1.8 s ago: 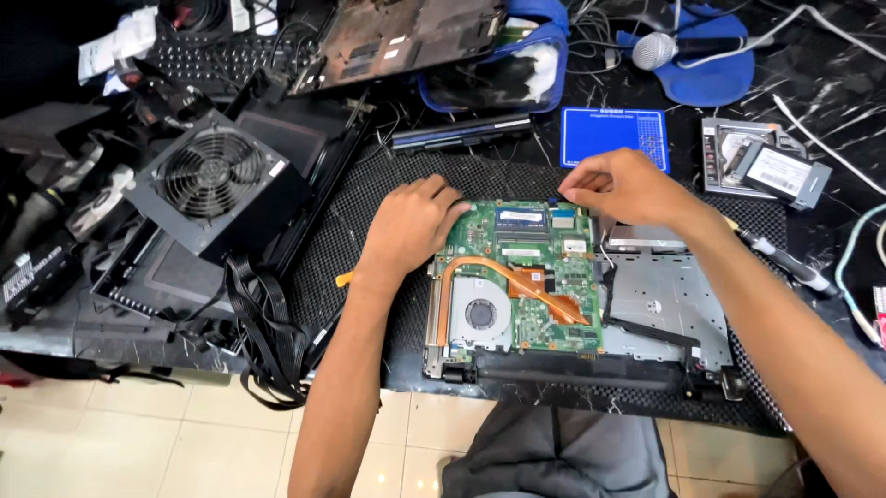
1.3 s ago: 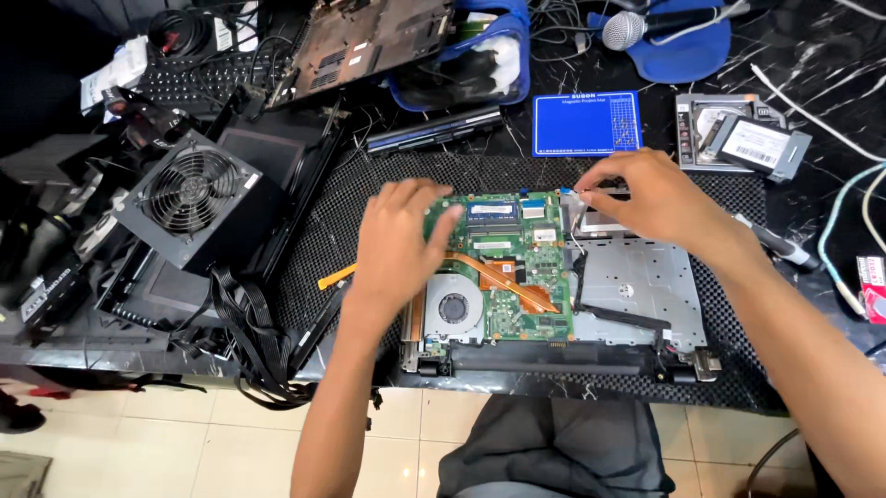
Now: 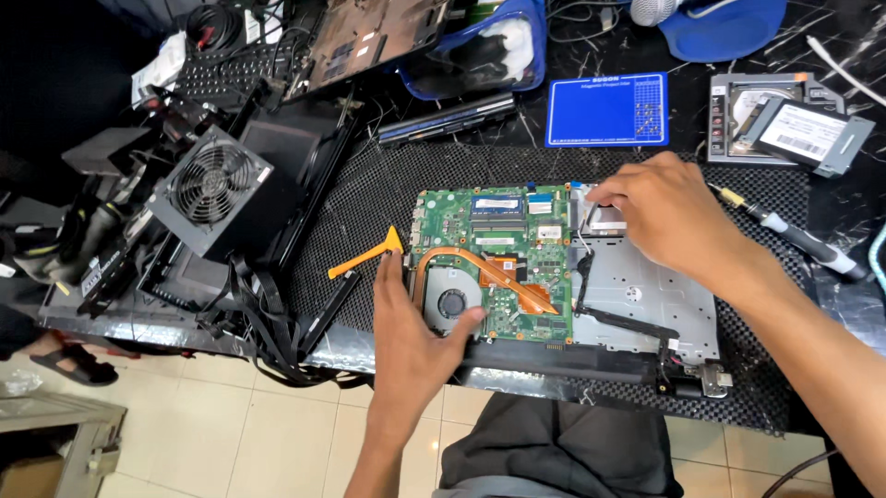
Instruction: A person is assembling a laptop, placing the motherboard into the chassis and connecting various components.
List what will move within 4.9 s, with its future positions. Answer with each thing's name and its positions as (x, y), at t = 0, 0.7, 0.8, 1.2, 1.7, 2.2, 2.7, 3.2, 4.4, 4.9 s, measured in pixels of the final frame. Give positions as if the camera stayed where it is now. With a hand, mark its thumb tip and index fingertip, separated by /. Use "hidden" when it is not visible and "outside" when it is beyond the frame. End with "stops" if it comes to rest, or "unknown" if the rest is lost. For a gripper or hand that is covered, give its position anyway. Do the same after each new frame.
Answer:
left hand: (482, 308)/(393, 255) (561, 341)/(485, 261) (562, 348)/(497, 266) (570, 346)/(543, 299) (571, 340)/(552, 337) (572, 340)/(551, 341) (569, 342)/(550, 345) (569, 343)/(548, 346) (563, 349)/(535, 340) (403, 301)/(366, 265)
right hand: (632, 205)/(590, 203) (574, 245)/(593, 243) (572, 247)/(592, 241) (577, 318)/(582, 297) (585, 318)/(584, 296) (587, 321)/(586, 304) (587, 329)/(584, 301) (600, 323)/(590, 296) (582, 343)/(588, 306) (561, 300)/(569, 256)

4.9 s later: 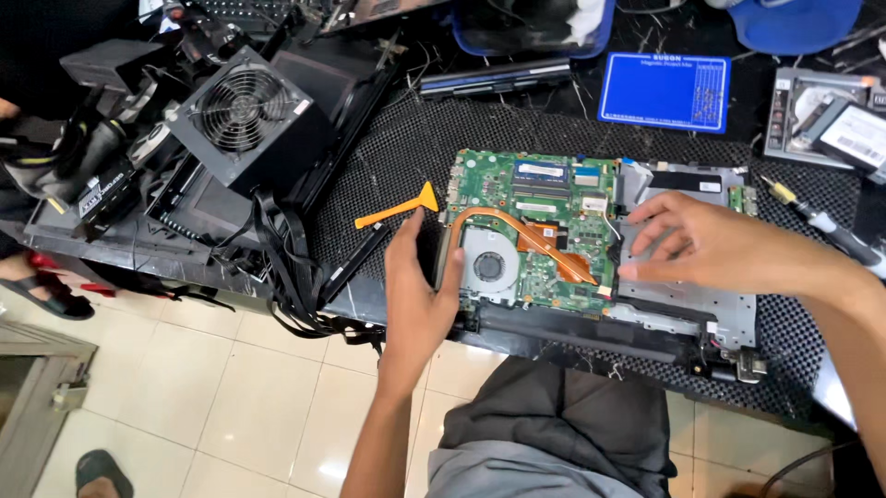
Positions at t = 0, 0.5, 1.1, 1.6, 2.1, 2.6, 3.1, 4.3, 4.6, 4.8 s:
left hand: (457, 253)/(416, 213) (460, 245)/(438, 197) (460, 250)/(440, 206) (465, 250)/(444, 204) (466, 251)/(446, 206) (469, 250)/(446, 206) (466, 246)/(444, 201) stops
right hand: (621, 270)/(625, 229) (620, 236)/(612, 227) (642, 241)/(623, 229) (635, 250)/(624, 228) (636, 243)/(625, 226) (635, 244)/(626, 226) (633, 242)/(623, 225) (627, 240)/(620, 228) stops

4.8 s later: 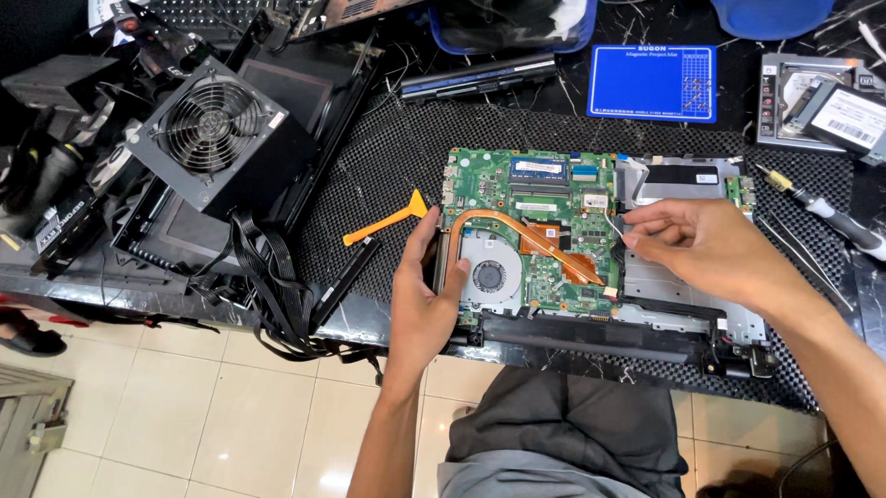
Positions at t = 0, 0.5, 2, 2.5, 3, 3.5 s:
left hand: (463, 261)/(435, 209) (463, 260)/(433, 205) (454, 261)/(440, 196) (453, 265)/(427, 194) (453, 266)/(424, 193) (460, 263)/(435, 199)
right hand: (629, 239)/(619, 229) (634, 238)/(622, 228) (621, 228)/(616, 205) (489, 236)/(487, 237) (521, 233)/(515, 220) (774, 241)/(794, 219)

